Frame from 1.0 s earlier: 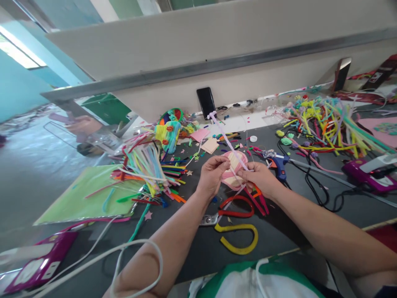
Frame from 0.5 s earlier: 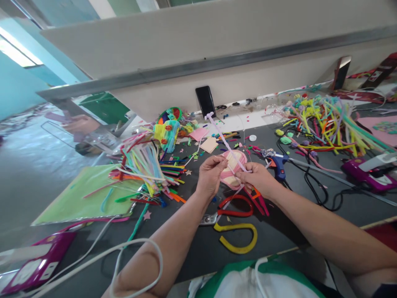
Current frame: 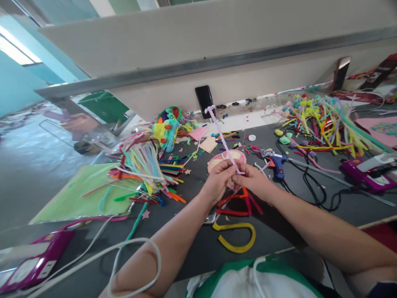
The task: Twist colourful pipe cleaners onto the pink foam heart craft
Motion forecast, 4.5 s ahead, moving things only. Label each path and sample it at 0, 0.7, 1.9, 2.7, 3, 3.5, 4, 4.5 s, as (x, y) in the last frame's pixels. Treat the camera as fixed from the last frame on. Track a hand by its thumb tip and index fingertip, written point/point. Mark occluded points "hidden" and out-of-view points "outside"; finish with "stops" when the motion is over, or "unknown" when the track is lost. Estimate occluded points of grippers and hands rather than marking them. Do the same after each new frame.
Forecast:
lilac, orange and pink pipe cleaner stem: (230, 154) (234, 157) (235, 158) (236, 159) (224, 155) (234, 156) stops
left hand: (238, 167)/(241, 164) (239, 171)/(240, 169) (245, 177)/(243, 175) (247, 178)/(244, 175) (235, 165)/(236, 162) (222, 157)/(227, 156) (226, 161)/(226, 160) (228, 162)/(227, 161)
right hand: (232, 178)/(230, 174) (250, 160)/(245, 154) (247, 163)/(247, 162) (250, 159)/(252, 159) (242, 162)/(241, 157) (239, 168)/(240, 165) (237, 172)/(237, 163) (236, 174)/(240, 161)

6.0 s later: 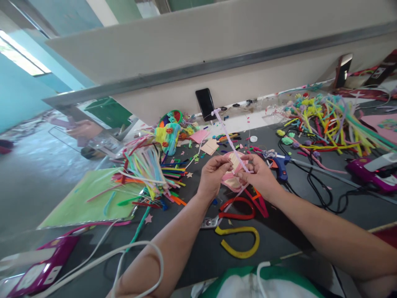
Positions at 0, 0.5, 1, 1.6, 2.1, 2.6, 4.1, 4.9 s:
pink foam heart craft: (234, 171) (235, 171) (236, 171) (235, 171) (234, 171) (228, 165) stops
left hand: (230, 165)/(228, 161) (231, 166)/(228, 164) (231, 165)/(228, 163) (235, 169)/(232, 167) (232, 167)/(229, 166) (243, 174)/(243, 166) (246, 180)/(247, 175) (245, 179)/(246, 175)
right hand: (238, 174)/(242, 161) (237, 176)/(241, 162) (236, 175)/(241, 162) (237, 174)/(241, 161) (237, 176)/(240, 162) (238, 176)/(243, 152) (252, 155)/(253, 163) (247, 165)/(247, 163)

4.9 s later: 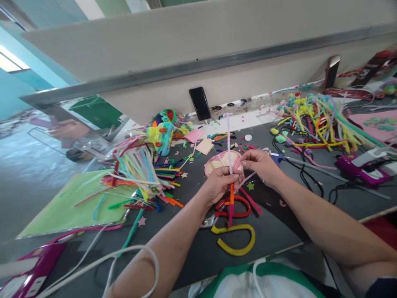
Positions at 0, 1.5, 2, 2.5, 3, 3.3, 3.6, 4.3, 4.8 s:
lilac, orange and pink pipe cleaner stem: (230, 161) (230, 153) (230, 156) (241, 150) (246, 148) (247, 148) (238, 140) (245, 145) (236, 146)
left hand: (241, 177)/(241, 174) (229, 165)/(238, 163) (222, 163)/(225, 168) (245, 180)/(241, 185) (243, 181)/(242, 182) (246, 183)/(244, 183) (241, 176)/(242, 177) (237, 179)/(237, 182) (239, 178)/(237, 181)
right hand: (242, 164)/(242, 162) (230, 174)/(231, 176) (232, 173)/(237, 176) (241, 161)/(244, 163) (244, 157)/(247, 161) (245, 155)/(248, 161) (237, 168)/(236, 165) (237, 171)/(244, 174) (235, 174)/(237, 174)

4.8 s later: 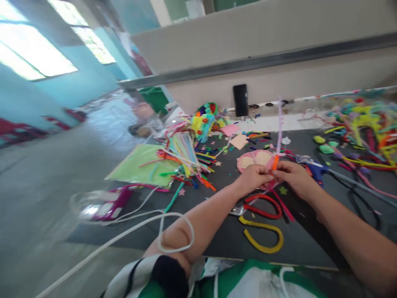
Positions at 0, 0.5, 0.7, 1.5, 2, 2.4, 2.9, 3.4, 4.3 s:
pink foam heart craft: (256, 162) (261, 169) (259, 168) (261, 168) (266, 169) (260, 165) (257, 162) stops
lilac, orange and pink pipe cleaner stem: (279, 147) (294, 144) (294, 142) (298, 144) (302, 142) (291, 144) (296, 140) (294, 139) (288, 141)
long orange pipe cleaner: hidden hidden hidden (201, 179) (236, 112) (240, 149) (233, 170) (232, 173) (232, 178)
left hand: (276, 178)/(272, 181) (266, 169)/(267, 168) (233, 179)/(237, 181) (222, 162)/(224, 163) (275, 163)/(279, 164) (262, 174)/(269, 171) (268, 178)/(269, 175) (271, 178)/(270, 180) (272, 182)/(271, 182)
right hand: (272, 173)/(274, 174) (275, 168)/(277, 172) (275, 169)/(276, 170) (277, 168)/(277, 168) (282, 167)/(280, 165) (277, 169)/(275, 168) (277, 171)/(275, 170) (276, 176)/(274, 174) (275, 177)/(273, 176)

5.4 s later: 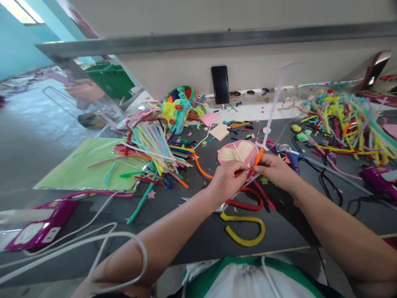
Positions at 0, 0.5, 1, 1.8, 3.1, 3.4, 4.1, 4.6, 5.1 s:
lilac, orange and pink pipe cleaner stem: (267, 131) (279, 132) (281, 131) (277, 133) (264, 133) (267, 134) (280, 130) (252, 127) (256, 125)
left hand: (248, 172)/(251, 171) (250, 170)/(251, 170) (249, 169)/(249, 168) (250, 173)/(247, 175) (247, 172)/(247, 176) (248, 174)/(247, 177) (258, 177)/(249, 176) (250, 172)/(249, 177) (258, 175)/(253, 172)
right hand: (252, 169)/(252, 168) (253, 170)/(253, 168) (252, 168)/(252, 166) (255, 174)/(254, 170) (250, 167)/(253, 168) (250, 167)/(255, 169) (260, 172)/(253, 170) (250, 166)/(257, 171) (254, 167)/(247, 164)

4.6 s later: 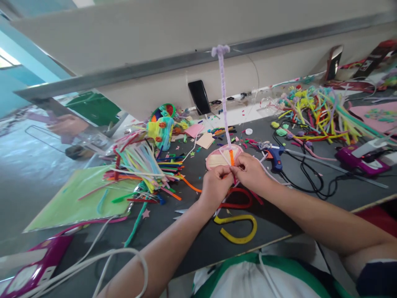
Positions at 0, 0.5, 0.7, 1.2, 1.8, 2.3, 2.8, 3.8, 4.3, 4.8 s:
lilac, orange and pink pipe cleaner stem: (228, 132) (228, 131) (237, 132) (228, 136) (226, 136) (227, 137) (228, 136) (229, 133) (235, 138) (230, 136)
right hand: (233, 168)/(239, 172) (233, 168)/(227, 166) (234, 168)/(231, 168) (231, 169)/(238, 173) (236, 172)/(231, 166) (238, 176)/(232, 169) (238, 176)/(233, 170) (234, 175)/(235, 173) (235, 175)/(236, 172) (236, 173)/(236, 170)

